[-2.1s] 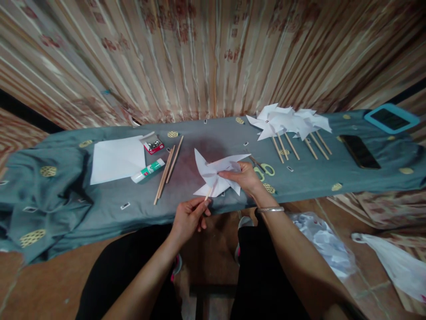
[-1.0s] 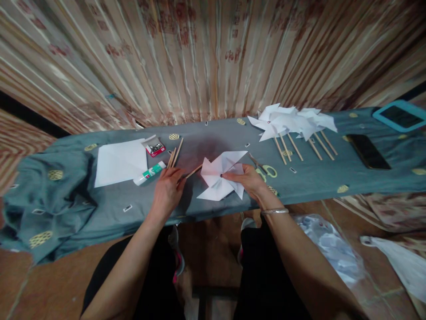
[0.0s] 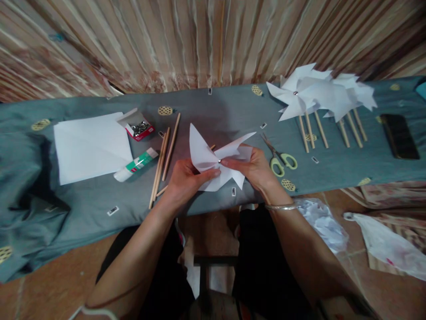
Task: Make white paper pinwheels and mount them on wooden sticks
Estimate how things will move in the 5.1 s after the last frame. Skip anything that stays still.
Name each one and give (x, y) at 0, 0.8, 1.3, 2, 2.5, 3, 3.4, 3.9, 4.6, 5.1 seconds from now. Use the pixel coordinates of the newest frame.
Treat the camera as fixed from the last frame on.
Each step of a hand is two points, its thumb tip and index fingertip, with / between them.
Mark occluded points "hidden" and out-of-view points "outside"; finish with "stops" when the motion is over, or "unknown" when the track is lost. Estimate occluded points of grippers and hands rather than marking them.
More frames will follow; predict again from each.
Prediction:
white paper pinwheel: (218, 162) (213, 151) (210, 151) (209, 150) (209, 150) (208, 154) (210, 153) (214, 161) (210, 163) (210, 162)
left hand: (223, 173)/(218, 165) (217, 156)/(215, 155) (222, 159)/(218, 159) (218, 160)/(216, 164) (218, 161)/(216, 165) (213, 157)/(208, 154) (210, 157)/(206, 143) (215, 163)/(209, 158) stops
right hand: (221, 163)/(224, 154) (222, 160)/(216, 158) (222, 161)/(217, 157) (221, 161)/(219, 159) (221, 161)/(220, 162) (245, 157)/(245, 151) (240, 147)/(234, 141) (240, 156)/(241, 155) (235, 171)/(220, 162) (233, 171)/(218, 163)

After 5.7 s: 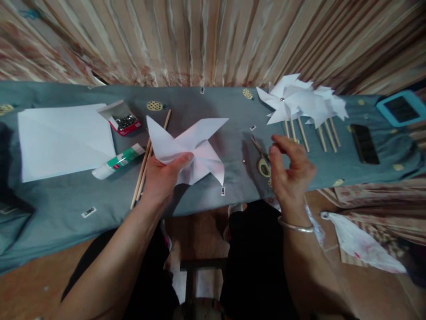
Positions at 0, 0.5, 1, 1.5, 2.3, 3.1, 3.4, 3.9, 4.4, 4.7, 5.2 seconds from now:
white paper pinwheel: (192, 153) (196, 153) (202, 156) (203, 155) (202, 157) (202, 159) (202, 160) (201, 162) (205, 165) stops
metal thumbtack: (244, 161) (243, 162) (223, 171) (209, 164) (207, 165) (207, 167) (206, 167) (208, 168) (208, 173) stops
left hand: (195, 154)/(187, 150) (199, 156)/(191, 150) (205, 159)/(199, 152) (211, 162)/(205, 158) (208, 164)/(204, 161) (208, 165)/(203, 161) (208, 164)/(203, 162) (211, 168)/(204, 165) (213, 171)/(205, 166) (211, 171)/(203, 167) (210, 172)/(201, 167)
right hand: (274, 152)/(271, 138) (244, 163)/(240, 160) (226, 171)/(224, 170) (214, 167)/(212, 163) (212, 167)/(212, 165) (212, 168)/(212, 166) (212, 167)/(212, 166) (212, 168)/(216, 158) (213, 172)/(224, 145) (212, 175)/(222, 146) (209, 174)/(217, 154)

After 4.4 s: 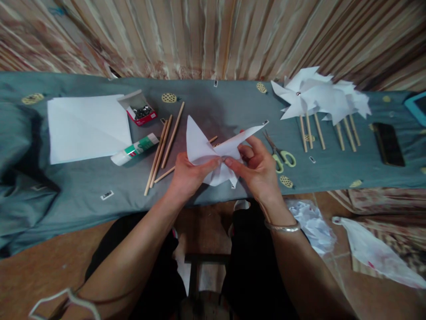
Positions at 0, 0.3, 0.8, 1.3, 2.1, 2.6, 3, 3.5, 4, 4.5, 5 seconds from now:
left hand: (226, 160)/(217, 156) (224, 160)/(215, 157) (222, 162)/(213, 157) (219, 161)/(212, 158) (218, 162)/(212, 161) (217, 163)/(210, 163) (217, 162)/(211, 163) (218, 162)/(211, 161) (216, 162)/(211, 162) (218, 161)/(211, 160) (220, 165)/(212, 161)
right hand: (225, 161)/(237, 136) (225, 163)/(235, 136) (222, 162)/(230, 144) (220, 163)/(227, 143) (219, 162)/(227, 145) (218, 162)/(224, 148) (217, 162)/(224, 147) (218, 162)/(224, 149) (216, 162)/(223, 151) (219, 161)/(225, 152) (219, 162)/(227, 153)

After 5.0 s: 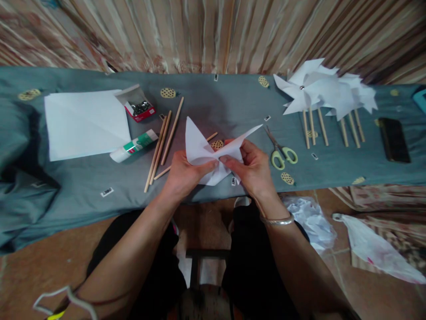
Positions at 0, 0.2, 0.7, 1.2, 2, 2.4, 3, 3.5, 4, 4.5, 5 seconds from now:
white paper pinwheel: (216, 156) (216, 157) (226, 152) (236, 167) (264, 187) (264, 191) (259, 191) (257, 189) (246, 182) (232, 184) (223, 184)
wooden stick: (167, 170) (167, 170) (175, 165) (183, 161) (241, 169) (247, 172) (249, 172) (249, 172) (246, 170) (202, 233) (202, 233)
left hand: (220, 162)/(212, 158) (220, 162)/(211, 158) (190, 131)/(202, 137) (213, 152)/(212, 152) (235, 179)/(241, 179) (240, 182)/(246, 183) (245, 185)/(242, 182) (243, 187)/(244, 180) (244, 191)/(231, 210) (229, 204)/(223, 209) (224, 204)/(218, 206)
right hand: (219, 159)/(227, 149) (219, 159)/(226, 149) (232, 155)/(240, 145) (245, 171)/(251, 153) (279, 187)/(299, 156) (279, 188)/(299, 157) (278, 187)/(298, 156) (271, 184)/(281, 160) (260, 179)/(266, 159) (238, 185)/(237, 168) (228, 183)/(227, 168)

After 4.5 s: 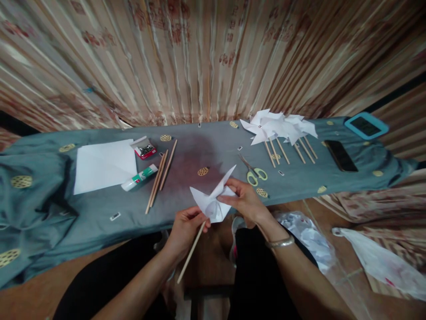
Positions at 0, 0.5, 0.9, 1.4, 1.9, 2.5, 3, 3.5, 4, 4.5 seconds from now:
white paper pinwheel: (214, 199) (208, 200) (208, 203) stops
wooden stick: (194, 244) (194, 245) (197, 254) (196, 253) (197, 251) (198, 252) (197, 252) (200, 250) stops
left hand: (212, 215)/(209, 220) (209, 215)/(206, 219) (211, 223)/(210, 224) (210, 225)/(210, 228) (210, 225)/(210, 230) (210, 225)/(210, 229) (210, 226)/(209, 229) (212, 226)/(211, 227) stops
right hand: (217, 200)/(217, 187) (212, 200)/(212, 189) (213, 202)/(211, 193) (214, 205)/(210, 198) (213, 205)/(210, 197) (213, 204)/(211, 196) (210, 205)/(209, 196) (210, 204)/(214, 194) (210, 205)/(216, 196) (210, 204)/(219, 194)

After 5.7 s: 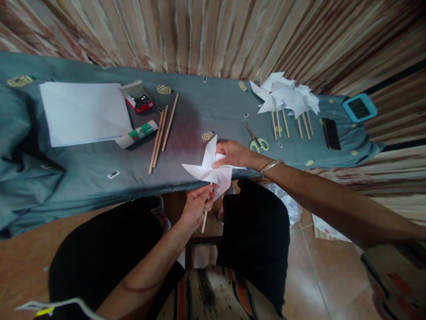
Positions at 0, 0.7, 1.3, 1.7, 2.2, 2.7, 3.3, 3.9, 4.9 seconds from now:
white paper pinwheel: (211, 169) (214, 163) (220, 83) (224, 96) (219, 104) (197, 96) (201, 98) (221, 103) (223, 113)
wooden stick: (207, 204) (205, 203) (211, 151) (214, 144) (220, 149) (209, 136) (207, 141) (217, 142) (212, 155)
metal thumbtack: hidden hidden (223, 82) (225, 95) (220, 102) (199, 93) (203, 96) (222, 103) (225, 111)
left hand: (218, 187)/(218, 188) (219, 184)/(218, 185) (230, 124)/(223, 133) (228, 124)/(223, 131) (228, 133)/(223, 130) (211, 126)/(210, 122) (212, 128)/(209, 125) (223, 143)/(223, 139) (216, 148)/(214, 145)
right hand: (214, 168)/(219, 161) (214, 166)/(220, 160) (255, 124)/(248, 123) (242, 126)/(232, 120) (243, 120)/(234, 119) (216, 145)/(213, 146) (202, 160)/(206, 165) (246, 123)/(238, 122) (245, 128)/(247, 119)

